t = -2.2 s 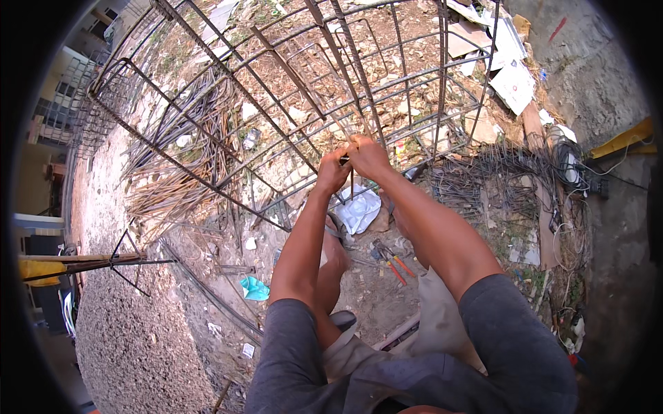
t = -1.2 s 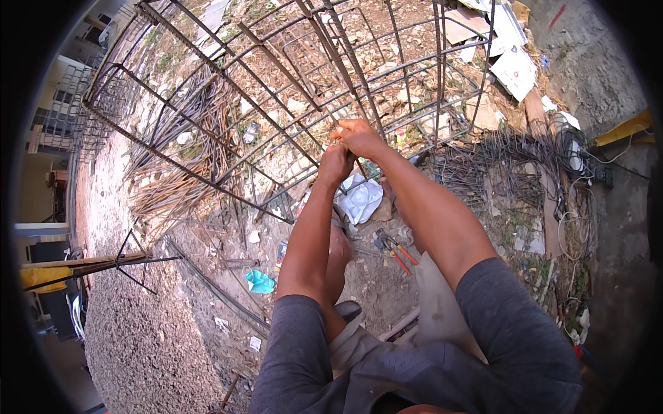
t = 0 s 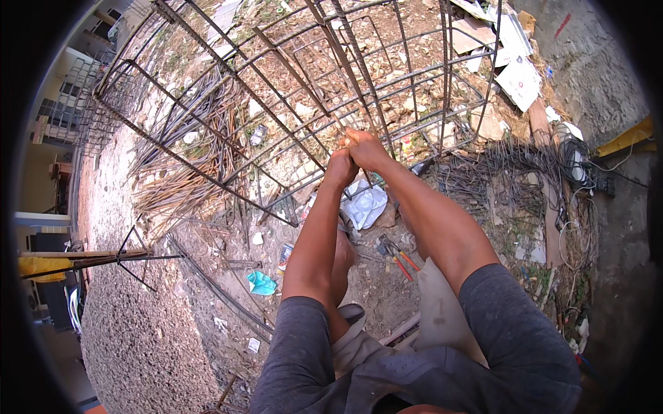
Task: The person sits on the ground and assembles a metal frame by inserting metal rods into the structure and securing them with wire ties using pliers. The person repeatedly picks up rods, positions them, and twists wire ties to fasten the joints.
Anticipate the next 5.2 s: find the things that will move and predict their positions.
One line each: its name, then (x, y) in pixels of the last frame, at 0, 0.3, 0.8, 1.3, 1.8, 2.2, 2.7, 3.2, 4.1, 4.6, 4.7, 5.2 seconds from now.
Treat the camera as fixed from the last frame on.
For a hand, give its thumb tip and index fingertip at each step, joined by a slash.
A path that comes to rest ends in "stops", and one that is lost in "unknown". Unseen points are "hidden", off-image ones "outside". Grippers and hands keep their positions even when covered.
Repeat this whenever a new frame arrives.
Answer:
pliers with red and yellow handles: (399, 258) (399, 258) (399, 258) (399, 258) (399, 258) (399, 258) (399, 258) (407, 254) (377, 137) (377, 132) (379, 132) (375, 136)
right hand: (349, 142)/(345, 129) (350, 146)/(346, 131) (349, 145)/(349, 130) (359, 144)/(353, 138) (356, 150)/(356, 145) (368, 134)/(371, 138) (396, 242)/(399, 238) (396, 255)/(402, 245) (394, 143)/(406, 133) (391, 144)/(403, 131) (395, 142)/(407, 129) (393, 144)/(403, 137)

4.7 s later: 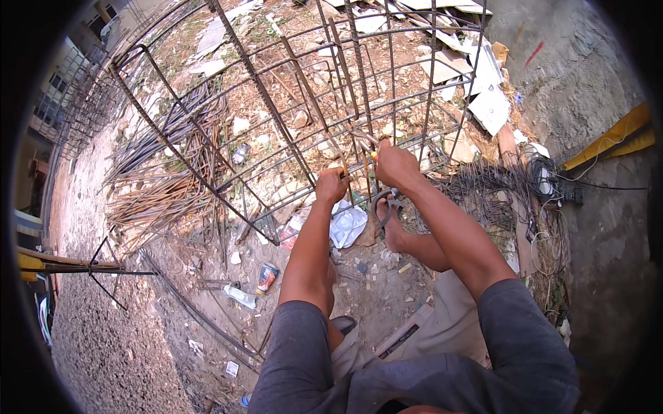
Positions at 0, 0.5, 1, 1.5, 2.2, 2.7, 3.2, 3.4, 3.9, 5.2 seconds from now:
pliers with red and yellow handles: (373, 148) (368, 152) (383, 213) (380, 215) (372, 160) (370, 143) (384, 145) (386, 148) (366, 140) (361, 155)
left hand: (351, 176)/(344, 176) (346, 179)/(339, 178) (353, 176)/(344, 177) (351, 174)/(343, 175) (352, 176)/(343, 176) (352, 172)/(339, 163) (370, 162)/(369, 171) (368, 165)/(369, 171) (362, 168)/(370, 170) (356, 168)/(360, 167)
right hand: (380, 160)/(390, 150) (378, 163)/(387, 157) (374, 202)/(370, 207) (372, 202)/(368, 206) (381, 174)/(387, 159) (379, 160)/(389, 153) (392, 164)/(397, 150) (392, 168)/(398, 149) (372, 159)/(384, 141) (378, 173)/(381, 163)

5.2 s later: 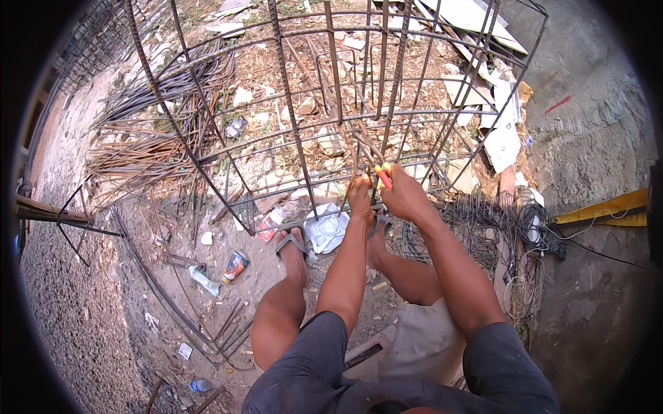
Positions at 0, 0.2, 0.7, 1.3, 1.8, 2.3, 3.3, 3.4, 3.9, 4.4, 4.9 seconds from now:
pliers with red and yellow handles: (380, 169) (401, 234) (379, 213) (384, 216) (399, 176) (387, 153) (379, 209) (376, 208) (367, 208) (377, 202) (379, 184)
thin tie wire: hidden (374, 177) (366, 180) (370, 181) (374, 175) (372, 174) (368, 173) (365, 170) (357, 172) (370, 169) (363, 159)
left hand: (361, 174)/(366, 174) (362, 173)/(374, 172) (351, 171)/(364, 171) (358, 172)/(370, 175) (362, 170)/(375, 183) (373, 169)/(389, 182) (354, 173)/(362, 167) (354, 173)/(362, 167) (351, 175)/(360, 173) (356, 173)/(364, 170) (352, 174)/(370, 172)
right hand: (388, 189)/(393, 179) (396, 234)/(393, 239) (378, 202)/(372, 208) (381, 208)/(376, 215) (395, 200)/(406, 185) (386, 173)/(404, 156) (380, 201)/(373, 205) (375, 208)/(370, 213) (366, 204)/(359, 212) (378, 201)/(373, 204) (382, 201)/(391, 187)

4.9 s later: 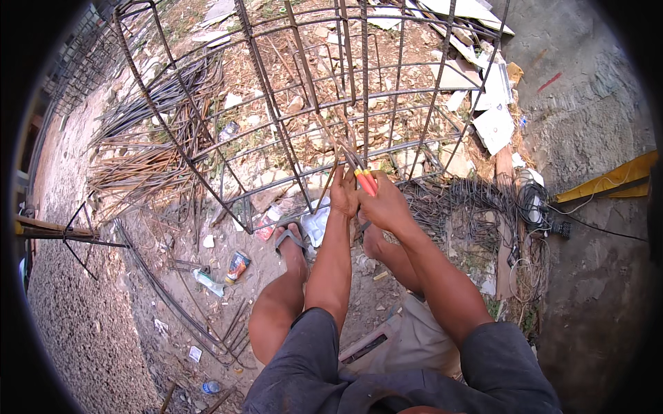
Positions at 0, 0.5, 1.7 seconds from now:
pliers with red and yellow handles: (360, 173) (365, 150) (357, 190)
left hand: (338, 167)/(356, 163) (360, 174)/(355, 162) (343, 165)/(351, 158)
right hand: (364, 189)/(374, 175) (377, 167)/(384, 150) (361, 191)/(359, 198)

